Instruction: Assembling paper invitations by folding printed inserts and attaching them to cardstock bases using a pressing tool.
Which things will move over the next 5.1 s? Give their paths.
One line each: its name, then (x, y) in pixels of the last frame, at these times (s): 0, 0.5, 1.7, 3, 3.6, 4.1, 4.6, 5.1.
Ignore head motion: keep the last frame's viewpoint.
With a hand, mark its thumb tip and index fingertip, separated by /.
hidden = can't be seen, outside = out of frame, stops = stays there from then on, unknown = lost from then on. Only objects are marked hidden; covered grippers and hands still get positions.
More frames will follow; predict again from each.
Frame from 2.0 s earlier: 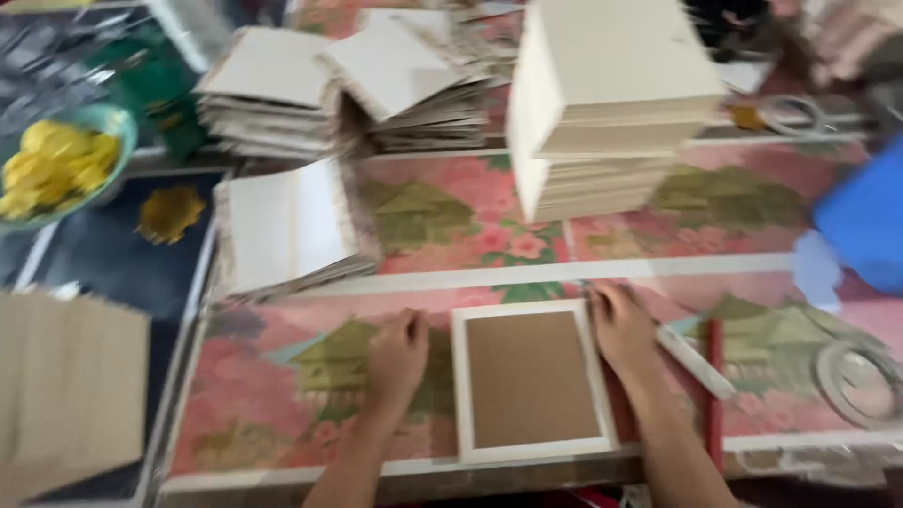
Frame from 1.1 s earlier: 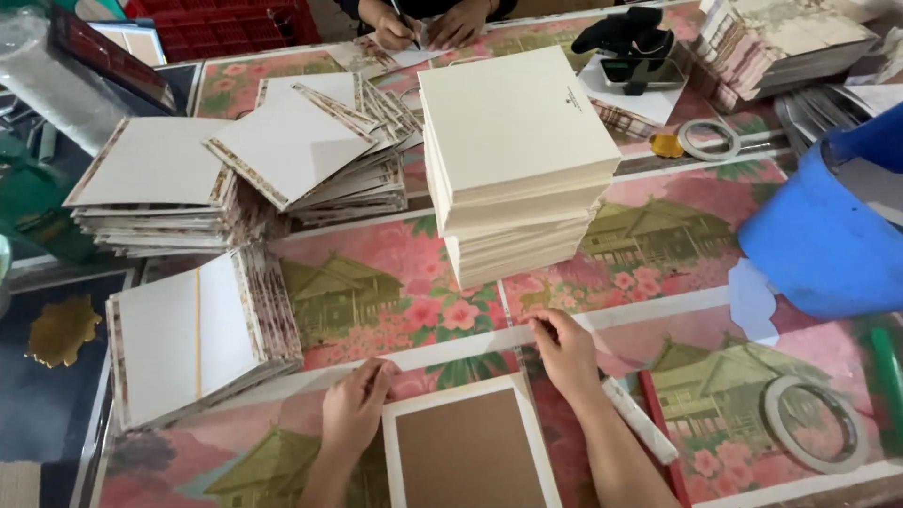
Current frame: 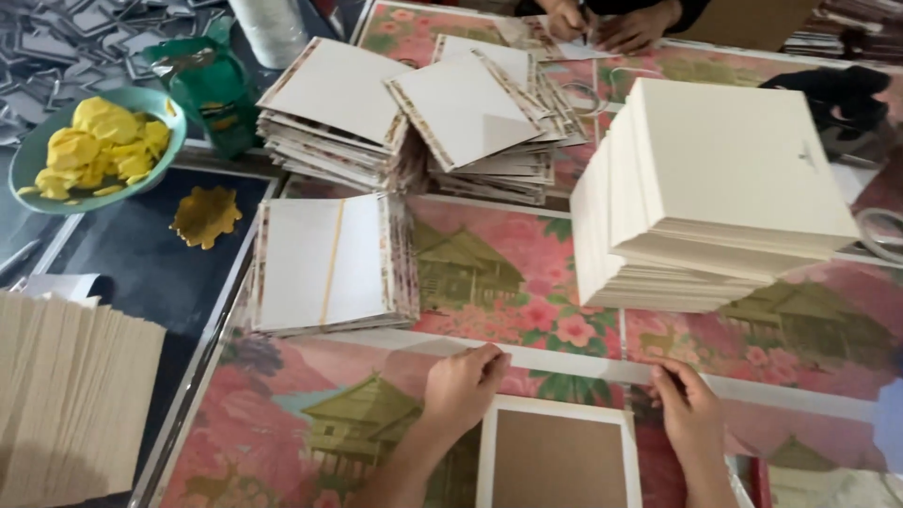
long red stick tool: (763, 485) (763, 485) (763, 485) (763, 485) (763, 485) (763, 485) (763, 485) outside
left hand: (503, 361)/(495, 371) (504, 360)/(498, 375) (503, 366)/(498, 370) (501, 367)/(496, 375) (497, 354)/(495, 361) (501, 365)/(496, 361) (502, 393)/(497, 392) (504, 393)/(504, 394)
right hand: (658, 371)/(651, 363) (656, 369)/(646, 361) (655, 370)/(644, 362) (648, 371)/(636, 364) (647, 372)/(641, 365) (642, 375)/(642, 368) (652, 445)/(649, 430) outside

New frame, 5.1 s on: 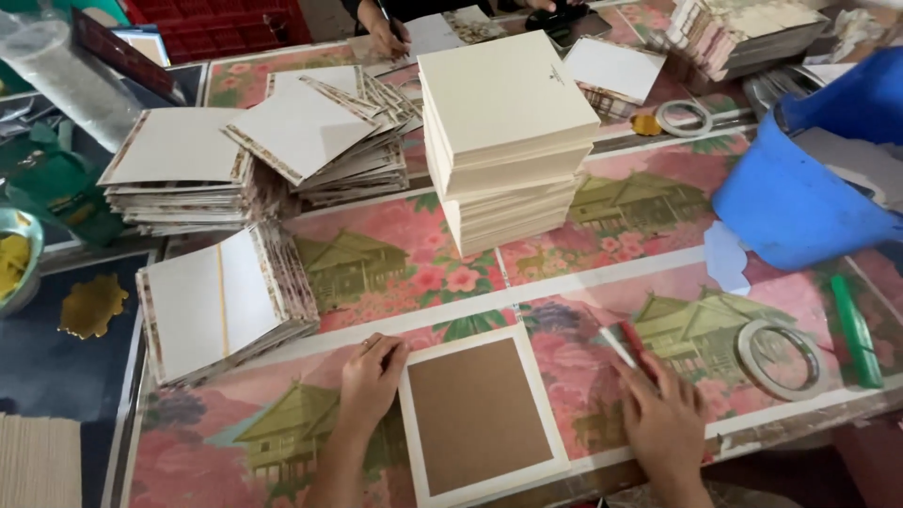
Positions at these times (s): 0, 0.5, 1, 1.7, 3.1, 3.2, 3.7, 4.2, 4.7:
white flat tool with black tip: (624, 356) (664, 307) (655, 303) stops
long red stick tool: (650, 371) (694, 337) stops
left hand: (403, 346)/(409, 349) (399, 343)/(405, 351) (529, 383)/(525, 354) (539, 419)/(537, 396) (545, 422)/(548, 409) (542, 423)/(542, 417) (550, 403)/(549, 408) (548, 409)/(548, 409) (547, 410)/(549, 407)
right hand: (628, 386)/(620, 360) (671, 330)/(663, 315) (536, 297)/(535, 281) (496, 299)/(486, 294) (494, 313)/(486, 306) stops

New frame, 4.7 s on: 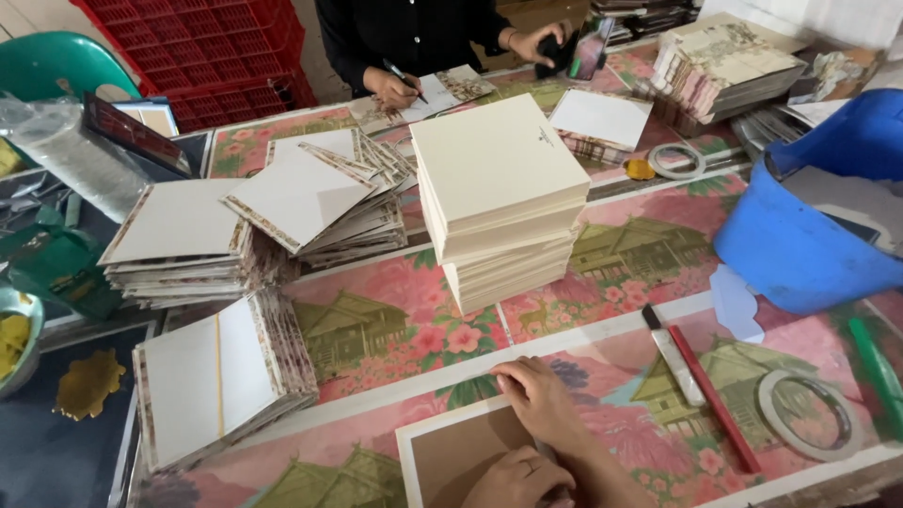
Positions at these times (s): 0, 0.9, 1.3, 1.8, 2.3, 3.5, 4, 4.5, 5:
stack of cream cardstock bases with brown backs: (499, 172) (499, 172) (499, 172) (499, 172) (499, 172) (436, 370) (476, 507) (484, 490) (514, 455)
left hand: (566, 488)/(568, 485) (564, 494)/(565, 486) (567, 492)/(569, 486) (565, 503)/(566, 486) (436, 258)/(430, 248) (400, 471)/(330, 372) outside/(333, 452) outside/(345, 463) (377, 482)/(405, 444)
right hand: (502, 378)/(493, 375) (503, 380)/(492, 376) (503, 378)/(492, 373) (518, 361)/(510, 347) (584, 214)/(588, 209) (547, 433)/(548, 344) outside/(534, 503) outside/(528, 479) outside/(572, 498)

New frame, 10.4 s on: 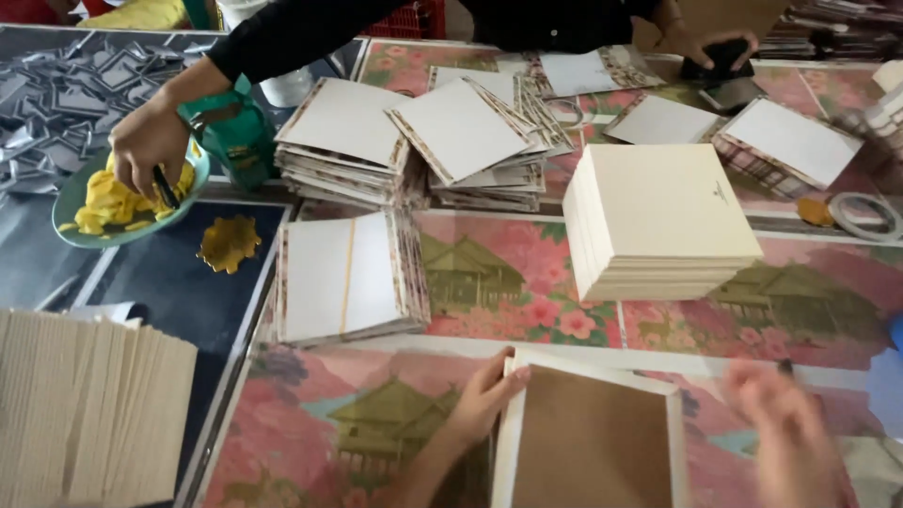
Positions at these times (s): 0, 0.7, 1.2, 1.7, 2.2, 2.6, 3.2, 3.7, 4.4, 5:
stack of cream cardstock bases with brown backs: (590, 440) (508, 335) (514, 334) (529, 336) (529, 334) (533, 329) (567, 370) outside stops
bunch of white folded inserts with patterned edges: (468, 127) (468, 127) (459, 127) (461, 135) (465, 135) (467, 132) (480, 129) (504, 121) (543, 359) (526, 423)
left hand: (523, 370)/(526, 360) (516, 376)/(508, 376) (516, 365)/(502, 375) (515, 367)/(516, 372) (515, 364)/(520, 368) (515, 363)/(529, 349) (517, 373)/(526, 360) (487, 341)/(511, 345) (472, 430)/(462, 397) (423, 446)/(418, 417)
right hand: (752, 359)/(733, 352) (527, 109)/(566, 126) (499, 129)/(557, 135) (496, 155)/(540, 142) (498, 162)/(553, 149) (505, 161)/(537, 168) (525, 163)/(538, 154) (590, 189)/(604, 167) (671, 459)/(680, 409) outside/(688, 439)

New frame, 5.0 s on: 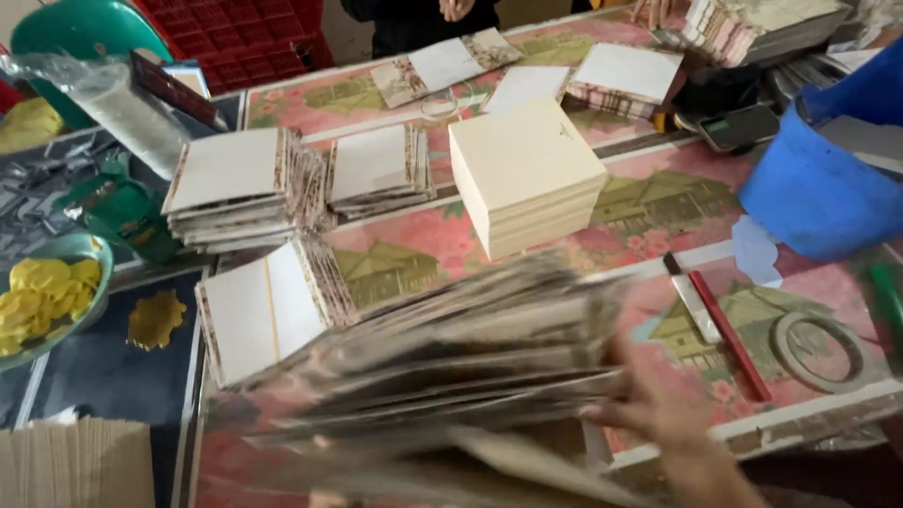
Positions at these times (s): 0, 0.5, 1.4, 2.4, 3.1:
bunch of white folded inserts with patterned edges: (459, 381) (497, 359) (517, 370) (550, 374) (714, 302)
left hand: (376, 436)/(366, 412) (441, 426)/(417, 385) (452, 470)/(411, 373) (472, 425)/(438, 371) (419, 400)/(392, 358)
right hand: (586, 414)/(575, 340) (672, 495)/(656, 482) (719, 386)/(717, 373) (623, 422)/(609, 400) (731, 339)/(719, 338)

